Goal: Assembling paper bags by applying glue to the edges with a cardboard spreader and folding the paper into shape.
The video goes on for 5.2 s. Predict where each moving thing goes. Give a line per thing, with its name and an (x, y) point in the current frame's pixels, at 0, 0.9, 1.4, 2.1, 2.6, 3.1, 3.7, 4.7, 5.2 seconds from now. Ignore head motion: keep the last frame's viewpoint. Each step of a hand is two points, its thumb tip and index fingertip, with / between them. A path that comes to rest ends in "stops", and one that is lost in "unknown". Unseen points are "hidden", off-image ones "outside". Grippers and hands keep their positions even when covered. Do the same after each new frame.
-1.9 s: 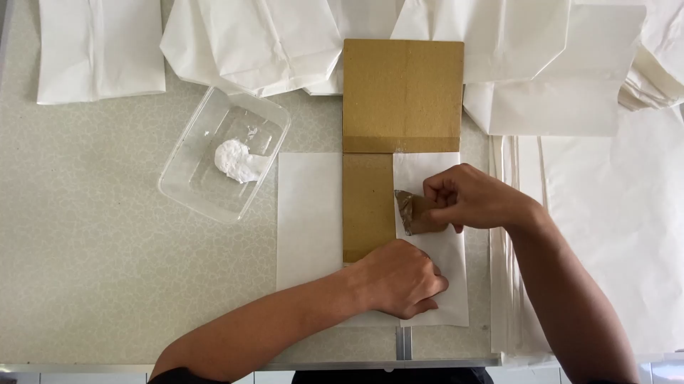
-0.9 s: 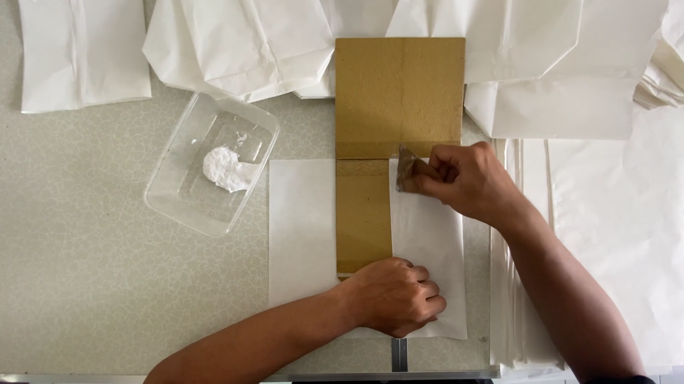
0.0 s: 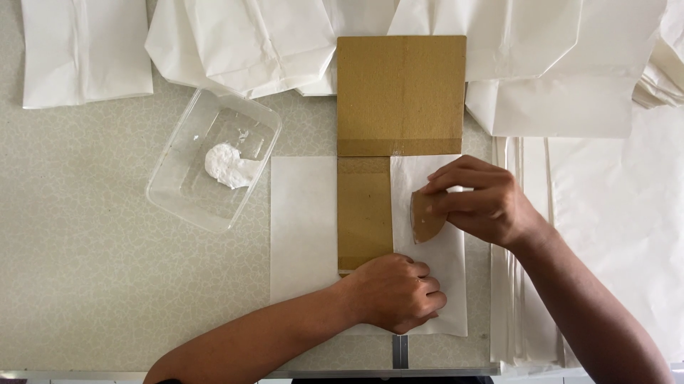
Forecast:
small brown cardboard glue spreader: (427, 215) (310, 152) (202, 139) (211, 104) (399, 169) (421, 198) (418, 217) (411, 221) (409, 225)
left hand: (434, 312)/(414, 303) (436, 315)/(427, 303) (437, 307)/(420, 303) (435, 312)/(421, 304) (424, 307)/(421, 300) (443, 296)/(425, 291) (388, 184)/(380, 150) (373, 175)/(373, 153) (379, 175)/(364, 187)
right hand: (431, 199)/(433, 209) (321, 138)/(312, 136) (231, 144)/(227, 148) (230, 125)/(227, 118) (402, 188)/(417, 180) (423, 213)/(430, 202) (417, 235)/(424, 224) (409, 237)/(423, 227) (407, 238)/(422, 229)

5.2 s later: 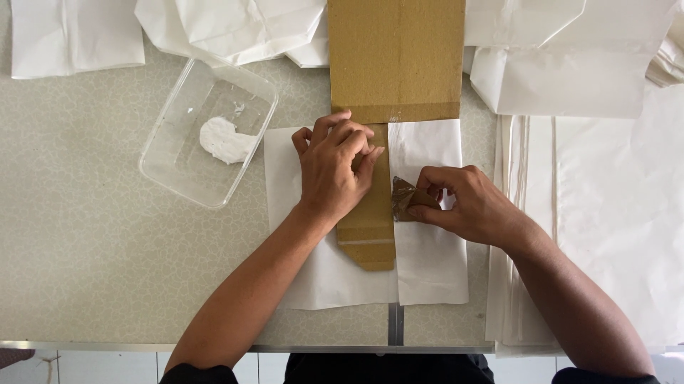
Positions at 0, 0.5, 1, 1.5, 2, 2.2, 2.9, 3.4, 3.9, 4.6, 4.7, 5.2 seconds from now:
small brown cardboard glue spreader: (409, 199) (410, 209) (415, 194) (410, 218) (407, 210) (414, 206) (411, 206) (409, 227) (412, 239) (415, 193) (416, 215) (418, 264)
left hand: (381, 148)/(364, 160) (388, 170)/(378, 132) (388, 168)/(385, 127) stops
right hand: (407, 212)/(423, 204) (410, 223)/(419, 211) (420, 207)/(432, 205) (412, 231)/(427, 226) (408, 221)/(427, 220) (420, 212)/(426, 212) (412, 213)/(423, 211) (419, 232)/(422, 231) (421, 242)/(424, 241) (427, 205)/(419, 200) (421, 212)/(411, 207) (423, 259)/(425, 263)

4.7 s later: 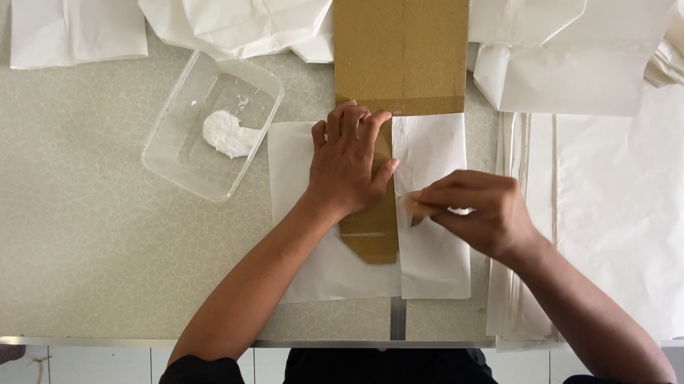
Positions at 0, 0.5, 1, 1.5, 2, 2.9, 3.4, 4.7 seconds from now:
small brown cardboard glue spreader: (420, 209) (422, 258) (420, 206) (402, 200) (204, 110) (366, 156) (416, 224) (419, 267)
left hand: (392, 163)/(389, 118) (393, 164)/(389, 116) (392, 163)/(388, 117) (393, 164)/(378, 122) (381, 155)/(375, 150) (399, 180)/(381, 126) (392, 163)/(382, 123) (392, 165)/(382, 123)
right hand: (425, 206)/(415, 200) (426, 252)/(429, 256) (426, 218)/(439, 231) (421, 212)/(417, 212) (229, 114)/(227, 105) (392, 169)/(391, 161) (426, 234)/(439, 233) (434, 276)/(442, 280)

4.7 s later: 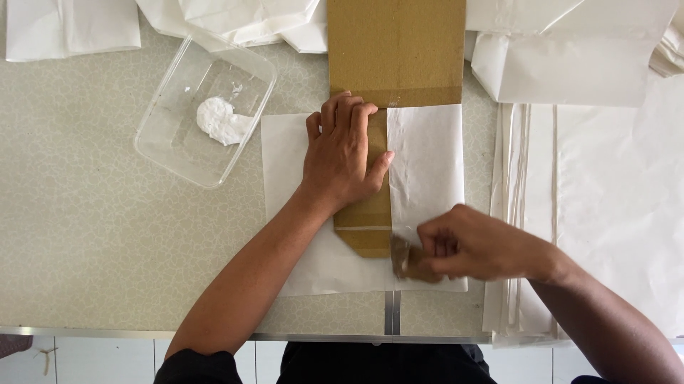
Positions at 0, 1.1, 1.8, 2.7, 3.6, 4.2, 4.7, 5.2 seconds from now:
small brown cardboard glue spreader: (411, 260) (410, 257) (413, 261) (426, 146) (416, 102) (423, 108) (417, 136) (408, 165)
left hand: (385, 157)/(375, 114) (385, 157)/(372, 114) (385, 157)/(374, 114) (374, 146)/(370, 116) (367, 148)/(370, 114) stops
right hand: (426, 270)/(434, 274) (428, 269)/(437, 268) (418, 269)/(429, 269) (441, 164)/(446, 165) (423, 119)/(440, 118) (428, 124)/(440, 119) (428, 129)/(422, 128) (416, 163)/(420, 169)

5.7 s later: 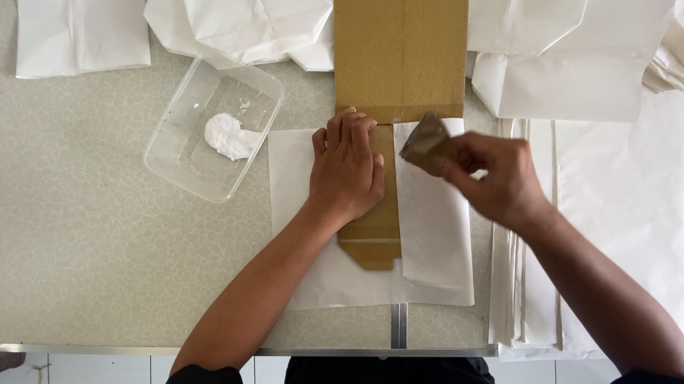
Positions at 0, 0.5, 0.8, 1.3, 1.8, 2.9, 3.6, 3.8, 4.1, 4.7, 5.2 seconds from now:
small brown cardboard glue spreader: (426, 144) (411, 140) (419, 114) (405, 256) (408, 249) (411, 276) (402, 126) (414, 125) (419, 152) (413, 120) (409, 202)
right hand: (433, 164)/(443, 158) (423, 148)/(427, 146) (425, 125)/(428, 130) (414, 266)/(430, 271) (418, 268)/(429, 274) (419, 283)/(427, 283) (408, 132)/(419, 137) (420, 130)/(427, 138) (421, 156)/(432, 162) (415, 123)/(424, 130) (408, 209)/(424, 215)

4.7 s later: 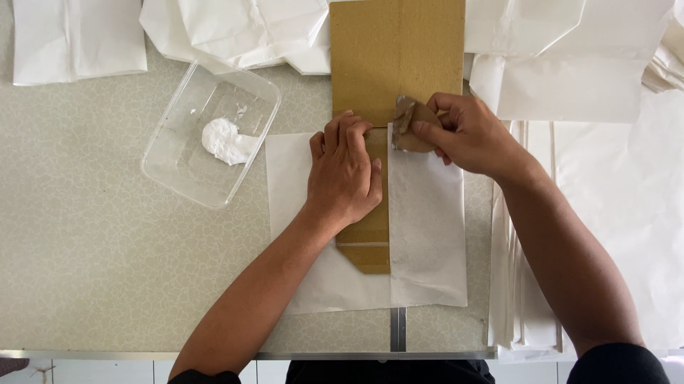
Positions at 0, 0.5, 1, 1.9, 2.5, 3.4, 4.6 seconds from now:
small brown cardboard glue spreader: (411, 124) (408, 206) (412, 229) (401, 288) (401, 235) (410, 210) (405, 250)
right hand: (414, 127)/(422, 134) (407, 213)/(423, 218) (410, 240)/(427, 244) (406, 298)/(420, 301) (399, 249)/(423, 253) (405, 227)/(432, 229) (404, 264)/(418, 262)

